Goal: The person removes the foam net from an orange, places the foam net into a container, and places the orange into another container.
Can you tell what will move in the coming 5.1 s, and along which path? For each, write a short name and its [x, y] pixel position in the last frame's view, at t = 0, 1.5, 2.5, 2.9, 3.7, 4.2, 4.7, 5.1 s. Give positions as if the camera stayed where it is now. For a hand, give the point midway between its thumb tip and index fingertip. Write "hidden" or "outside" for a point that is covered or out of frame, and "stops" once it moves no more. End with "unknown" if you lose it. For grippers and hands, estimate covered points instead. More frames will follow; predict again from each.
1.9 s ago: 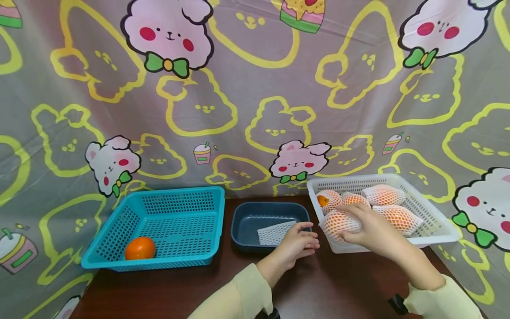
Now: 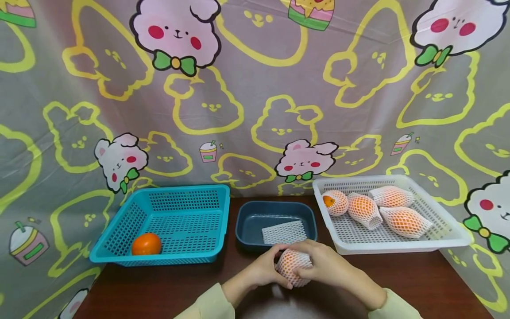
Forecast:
orange: [294, 268] [291, 271] [290, 273] [291, 274] [292, 277] stops
right hand: [291, 260] [291, 265] [293, 265] [296, 268] [294, 261] [296, 272] [294, 267] [295, 273]

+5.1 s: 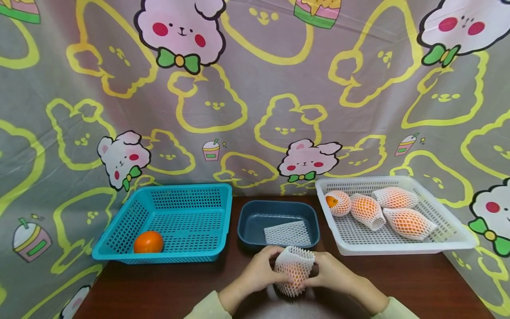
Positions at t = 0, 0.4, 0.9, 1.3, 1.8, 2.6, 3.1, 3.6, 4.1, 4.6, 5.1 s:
white foam net: [293, 268] [293, 266] [293, 265] [294, 263] [294, 259] [300, 247] [292, 219] [278, 218] [279, 218] [279, 225] [280, 228]
left hand: [291, 267] [289, 271] [288, 268] [290, 269] [288, 268] [293, 274] stops
right hand: [297, 273] [299, 274] [295, 275] [296, 274] [296, 270] [299, 251] [302, 221] [291, 216] [291, 219] [287, 228] [289, 233]

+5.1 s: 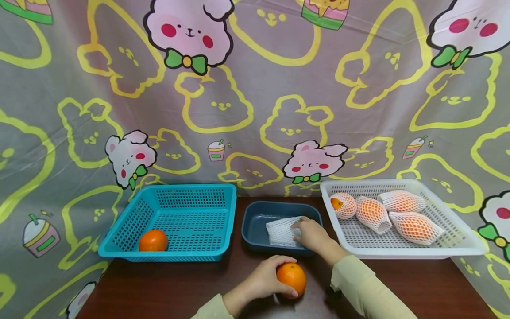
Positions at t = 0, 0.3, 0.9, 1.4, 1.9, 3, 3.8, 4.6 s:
orange: [291, 279] [291, 280] [283, 266] [268, 254] [250, 235] [205, 223] [194, 235] [189, 237]
left hand: [297, 279] [297, 277] [288, 260] [273, 246] [254, 228] [207, 217] [197, 231] [190, 236]
right hand: [293, 235] [294, 233] [294, 227] [285, 222] [266, 224] [232, 237] [227, 238] [227, 236]

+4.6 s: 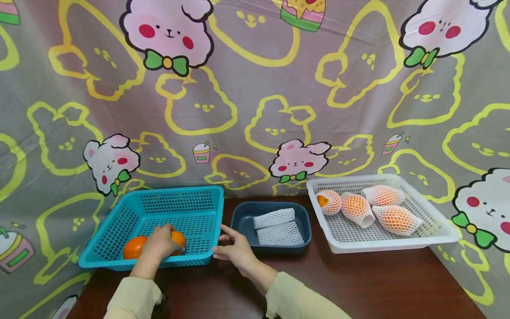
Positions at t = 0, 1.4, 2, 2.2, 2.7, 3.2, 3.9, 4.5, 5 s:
orange: [175, 242] [176, 246] [168, 247] stops
left hand: [177, 240] [179, 237] [193, 224] [201, 219] [224, 217] [245, 223] [275, 229] [291, 230] [313, 226]
right hand: [215, 238] [217, 240] [234, 235] [243, 231] [272, 221] [308, 205] [339, 199] [349, 203] [351, 206]

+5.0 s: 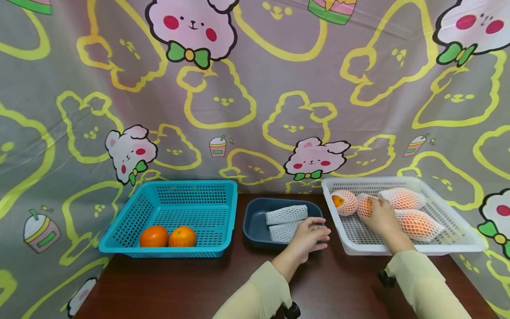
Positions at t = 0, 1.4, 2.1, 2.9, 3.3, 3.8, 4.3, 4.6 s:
orange in white foam net: [367, 206] [369, 212] [375, 213] [363, 209] [353, 211] [336, 226] [321, 243] [312, 251]
left hand: [329, 226] [340, 227] [340, 227] [335, 229] [331, 236] [321, 247] [309, 257] [301, 256]
right hand: [367, 208] [372, 210] [377, 210] [362, 205] [348, 208] [331, 221] [315, 239] [308, 248]

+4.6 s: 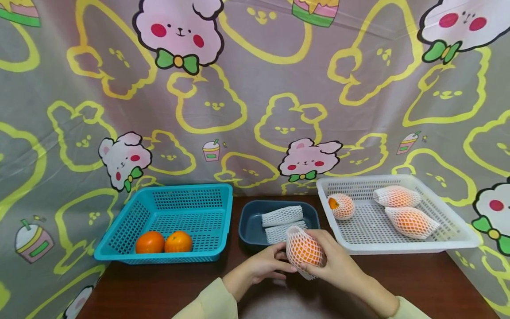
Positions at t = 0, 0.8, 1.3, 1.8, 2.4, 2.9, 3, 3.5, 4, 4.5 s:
orange in white foam net: [304, 252] [290, 266] [289, 271] [290, 275] stops
left hand: [296, 257] [283, 259] [287, 265] [289, 262] [288, 267] [289, 264] [290, 266] [286, 270] [285, 266] [291, 270]
right hand: [302, 249] [288, 266] [288, 264] [291, 263] [292, 271] stops

